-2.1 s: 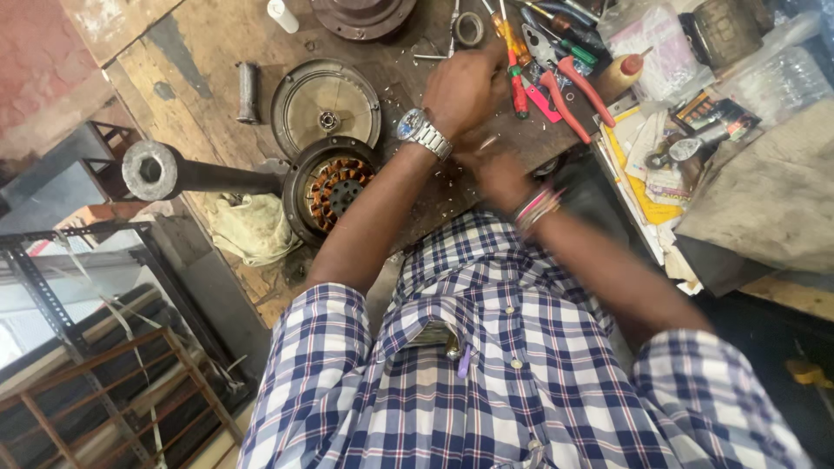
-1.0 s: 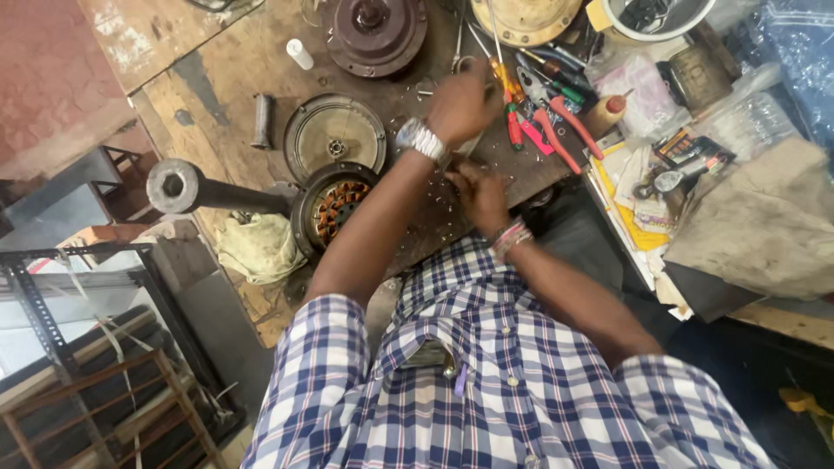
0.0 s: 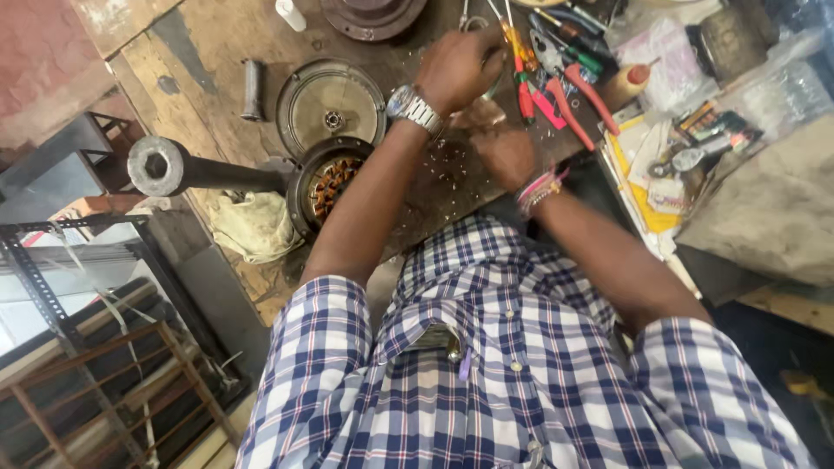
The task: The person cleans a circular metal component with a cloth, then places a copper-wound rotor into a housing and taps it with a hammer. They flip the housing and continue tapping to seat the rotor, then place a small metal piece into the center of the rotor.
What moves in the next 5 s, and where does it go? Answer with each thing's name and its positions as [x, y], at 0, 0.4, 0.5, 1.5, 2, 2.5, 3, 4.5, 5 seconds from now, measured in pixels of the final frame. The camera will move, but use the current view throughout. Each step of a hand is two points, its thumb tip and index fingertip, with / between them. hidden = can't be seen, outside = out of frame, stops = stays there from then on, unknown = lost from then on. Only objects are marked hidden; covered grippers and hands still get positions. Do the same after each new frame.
piece of sandpaper: [480, 116] [479, 114] [459, 135] [456, 140] [457, 141] [460, 143] [507, 94] [466, 125] [490, 105]
left hand: [501, 61]/[504, 48] [501, 63]/[501, 46] [497, 59]/[496, 46] [501, 54]/[504, 40] [506, 51]/[494, 25] [501, 50]/[503, 34] [510, 51]/[512, 40] [503, 46]/[497, 34] [505, 42]/[502, 27]
right hand: [468, 153]/[469, 157] [464, 152]/[453, 140] [469, 122]/[462, 134] [469, 149]/[458, 132] [449, 150]/[449, 139] [469, 139]/[467, 122] [486, 139]/[485, 105] [478, 140]/[466, 118] [478, 149]/[464, 118]

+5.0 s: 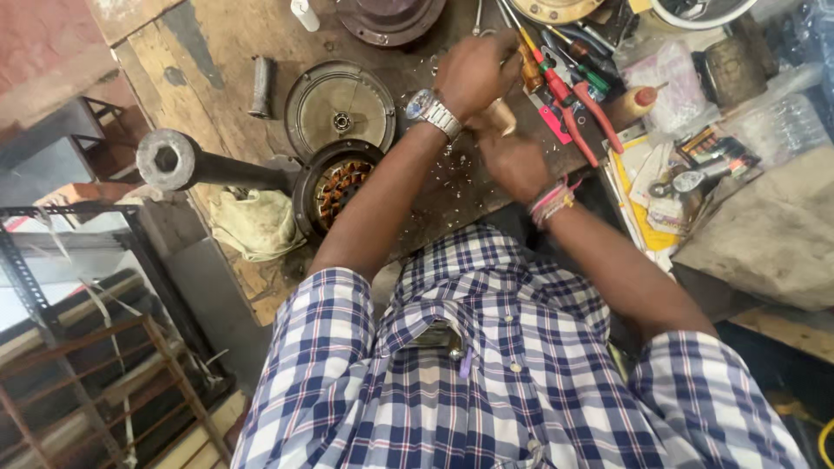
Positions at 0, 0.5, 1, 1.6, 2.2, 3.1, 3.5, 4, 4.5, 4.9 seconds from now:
metal ring: hidden hidden [490, 84] [491, 88] [492, 91] [495, 80] [498, 83] [490, 100] [477, 113] [470, 108]
piece of sandpaper: [499, 117] [500, 119] [506, 111] [491, 126] [472, 135] [497, 122] [501, 119] [469, 135] [453, 153] [493, 111]
left hand: [521, 58]/[519, 43] [515, 54]/[504, 34] [509, 72]/[509, 49] [515, 73]/[509, 53] [504, 72]/[499, 55] [515, 70]/[509, 48] [510, 62]/[507, 50] [511, 62]/[499, 31] [508, 60]/[507, 50] [513, 63]/[502, 62]
right hand: [484, 159]/[473, 128] [473, 146]/[480, 122] [490, 156]/[483, 118] [480, 165]/[467, 133] [473, 162]/[472, 122] [473, 168]/[469, 131] [491, 151]/[479, 125] [449, 143]/[463, 120] [470, 166]/[467, 119] [486, 167]/[471, 136]

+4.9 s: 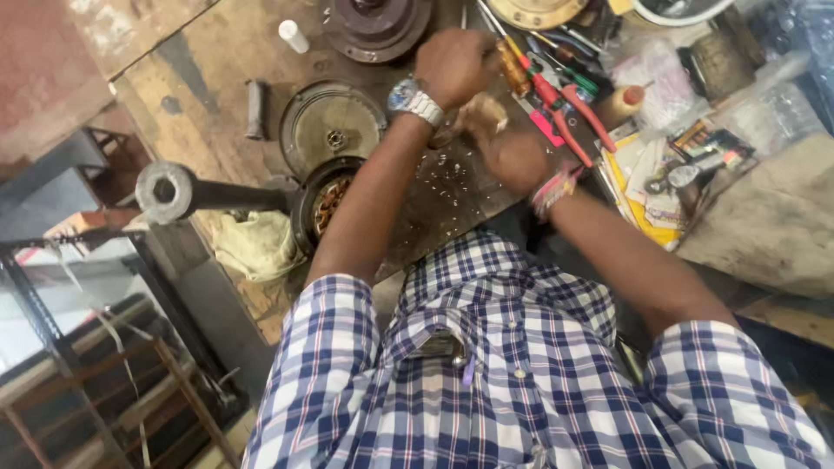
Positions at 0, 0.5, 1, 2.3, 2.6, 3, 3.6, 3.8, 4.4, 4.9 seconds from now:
metal ring: [459, 112] [477, 102] [464, 123] [468, 96] [464, 107] [474, 104] [461, 121] [473, 116] [463, 116] [471, 114]
piece of sandpaper: [485, 112] [481, 131] [448, 159] [484, 120] [495, 107] [469, 135] [495, 114] [456, 151] [483, 117] [450, 147]
left hand: [499, 65]/[488, 63] [496, 48]/[494, 40] [493, 82]/[486, 71] [492, 70]/[490, 55] [494, 70]/[489, 53] [492, 65]/[487, 51] [500, 72]/[492, 61] [502, 69]/[491, 60] [496, 74]/[486, 58] [495, 71]/[487, 58]
right hand: [481, 168]/[464, 138] [460, 149]/[465, 113] [451, 168]/[454, 140] [481, 169]/[475, 152] [488, 162]/[478, 120] [476, 161]/[475, 140] [486, 167]/[471, 129] [468, 167]/[472, 125] [490, 141]/[462, 123] [454, 159]/[454, 143]

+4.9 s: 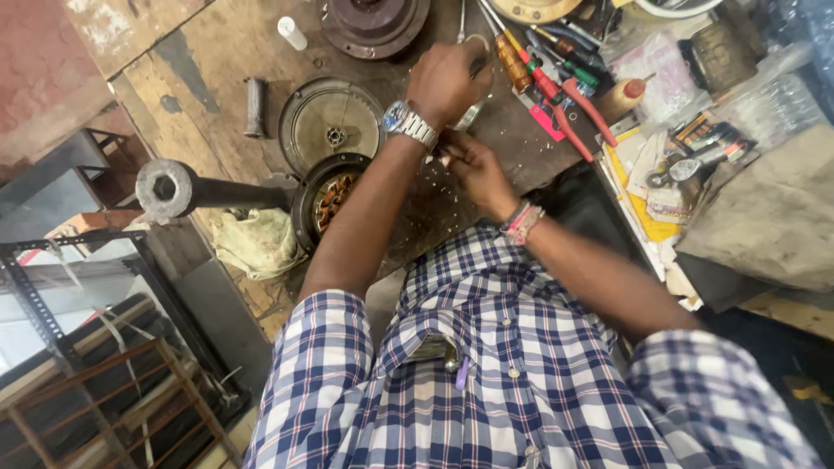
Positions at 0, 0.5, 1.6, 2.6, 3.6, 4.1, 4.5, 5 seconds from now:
metal ring: [468, 112] [470, 108] [485, 96] [474, 118] [473, 122] [475, 120] [469, 134] [471, 132]
piece of sandpaper: [448, 146] [476, 130] [483, 118] [457, 145] [503, 119] [469, 141] [444, 164] [502, 123]
left hand: [491, 68]/[483, 55] [491, 71]/[485, 58] [497, 59]/[497, 30] [506, 73]/[498, 59] [508, 71]/[499, 61] [500, 69]/[495, 51] [489, 81]/[494, 76] [500, 79]/[501, 77]
right hand: [452, 158]/[452, 141] [477, 176]/[466, 161] [475, 164]/[482, 157] [454, 154]/[453, 140] [487, 157]/[475, 144] [463, 168]/[465, 162] [450, 169]/[443, 156] [488, 171]/[479, 154]

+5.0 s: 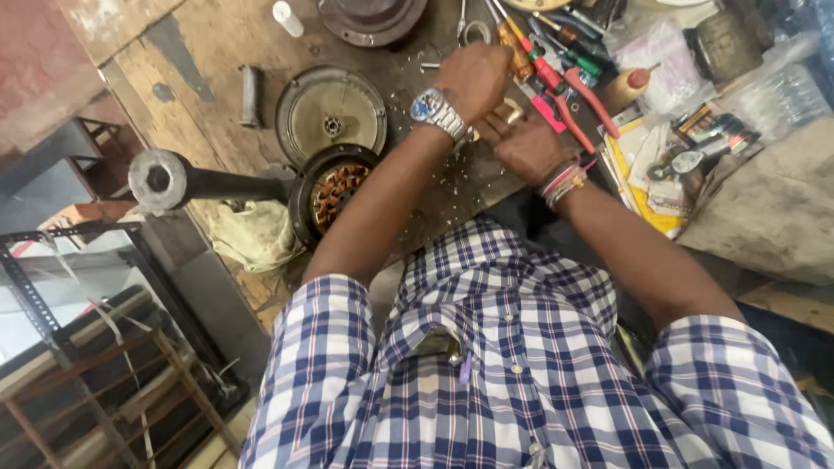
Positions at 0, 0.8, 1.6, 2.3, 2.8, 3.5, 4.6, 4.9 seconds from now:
metal ring: [472, 125] [481, 119] [470, 121] [467, 111] [480, 110] [476, 107] [516, 96] [511, 85]
piece of sandpaper: [502, 116] [480, 141] [512, 101] [503, 102] [465, 145] [514, 51] stops
large beige cloth: [769, 198] [769, 198] [769, 198] [769, 198] [769, 198] outside [534, 104] [462, 150]
left hand: [501, 71]/[502, 69] [509, 68]/[494, 60] [506, 68]/[507, 53] [508, 63]/[509, 44] [504, 64]/[503, 51] [491, 78]/[490, 51] [488, 121]/[469, 67] [487, 143]/[456, 89]
right hand: [488, 164]/[479, 148] [467, 162]/[461, 151] [489, 148]/[479, 132] [481, 143]/[480, 133] [470, 145]/[473, 139] [736, 155]/[752, 139] [528, 109]/[549, 68] [479, 134]/[457, 123]

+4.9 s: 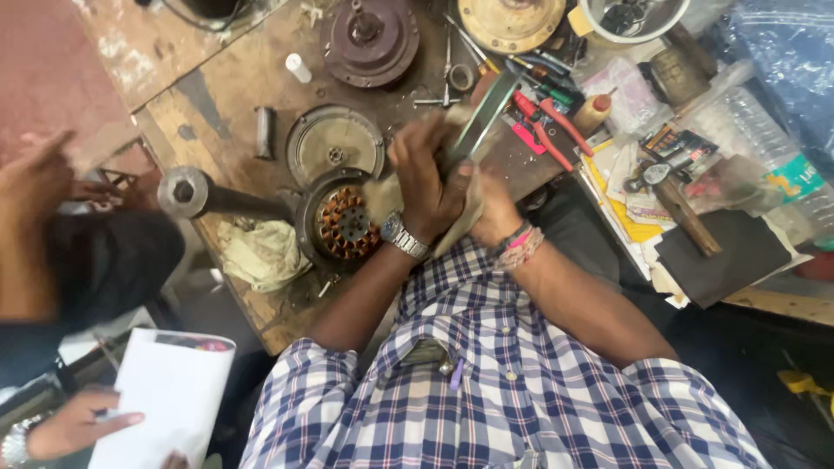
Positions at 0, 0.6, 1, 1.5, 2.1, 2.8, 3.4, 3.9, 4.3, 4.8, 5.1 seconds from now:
metal ring: [482, 120] [455, 156] [478, 139] [430, 155] [466, 207] [504, 196] [479, 163] [479, 166] [479, 167] [479, 170] [483, 179]
large beige cloth: [443, 176] [497, 140] [459, 185] [576, 208] [758, 243] stops
motor housing with copper-wound rotor: [345, 220] [345, 220] [345, 220] [345, 220] [345, 220] [364, 217] [480, 164] [479, 167] [479, 167] [479, 170] [483, 179]
left hand: [463, 168]/[433, 124] [401, 132]/[398, 101] [413, 146]/[428, 133] [393, 141]/[396, 149] [417, 220]/[405, 205] [317, 202]/[320, 200] [418, 163]/[426, 156] [416, 164]/[426, 158] [417, 164]/[430, 160] [415, 168]/[419, 158] [432, 173]/[434, 155]
right hand: [461, 165]/[441, 156] [513, 136]/[513, 96] [474, 167]/[474, 150] unknown

